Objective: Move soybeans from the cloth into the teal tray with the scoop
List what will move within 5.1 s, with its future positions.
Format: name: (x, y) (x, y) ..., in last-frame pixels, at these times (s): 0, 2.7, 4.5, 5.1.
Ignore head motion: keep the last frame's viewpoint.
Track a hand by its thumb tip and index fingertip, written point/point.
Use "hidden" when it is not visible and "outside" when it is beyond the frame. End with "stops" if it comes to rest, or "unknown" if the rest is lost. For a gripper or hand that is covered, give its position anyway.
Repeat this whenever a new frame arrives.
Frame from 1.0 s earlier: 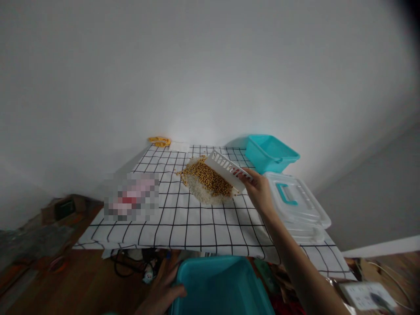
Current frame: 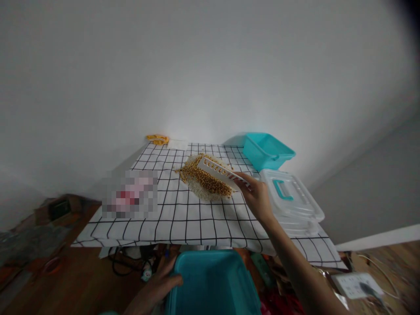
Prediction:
white slotted plastic scoop: (223, 173) (228, 181) (266, 236) (251, 247)
teal plastic tray: hidden (207, 282) (221, 282) (220, 285)
right hand: (236, 180)/(228, 176) (242, 184)/(240, 183) (284, 247)/(279, 238) (273, 260)/(257, 251)

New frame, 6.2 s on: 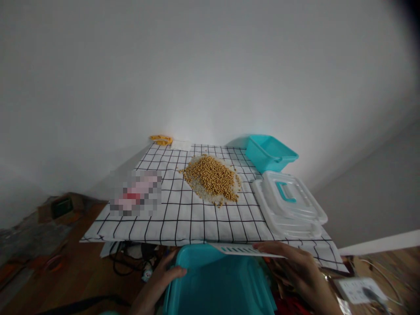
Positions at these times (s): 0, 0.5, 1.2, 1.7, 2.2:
white slotted plastic scoop: (244, 250) (271, 242) (250, 210) (252, 216) (251, 219)
right hand: (276, 257)/(257, 254) (293, 251)/(276, 243) (269, 217)/(259, 214) (272, 223)/(261, 217) (269, 226)/(259, 220)

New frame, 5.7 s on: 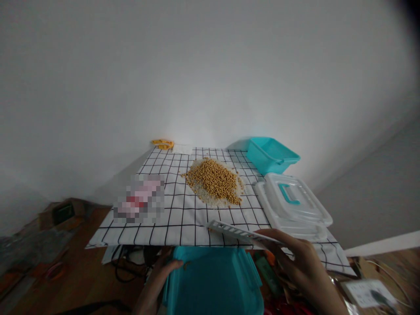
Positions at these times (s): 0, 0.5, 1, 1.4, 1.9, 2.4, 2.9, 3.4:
white slotted plastic scoop: (241, 234) (257, 235) (269, 223) (267, 225) (268, 229) (266, 232) (261, 230) (250, 235)
right hand: (265, 240)/(250, 239) (280, 241)/(267, 237) (288, 230)/(280, 225) (287, 233)/(278, 227) (286, 233)/(276, 228) (289, 240)/(276, 232) (280, 235)/(270, 229) (273, 243)/(259, 238)

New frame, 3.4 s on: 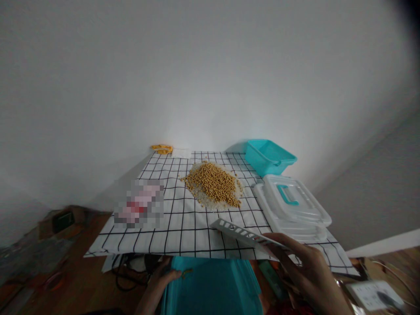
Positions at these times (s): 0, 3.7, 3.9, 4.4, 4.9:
white slotted plastic scoop: (248, 238) (231, 213) (231, 217) (252, 238) (251, 240)
teal plastic tray: (211, 288) (215, 284) (214, 286) (217, 292) (217, 295)
left hand: (174, 268)/(184, 259) (178, 275)/(184, 268) (177, 273)/(182, 268) (183, 272)/(186, 268) (184, 270)/(187, 266)
right hand: (271, 245)/(257, 241) (252, 224)/(240, 218) (251, 225)/(241, 220) (273, 243)/(263, 240) (272, 249)/(261, 245)

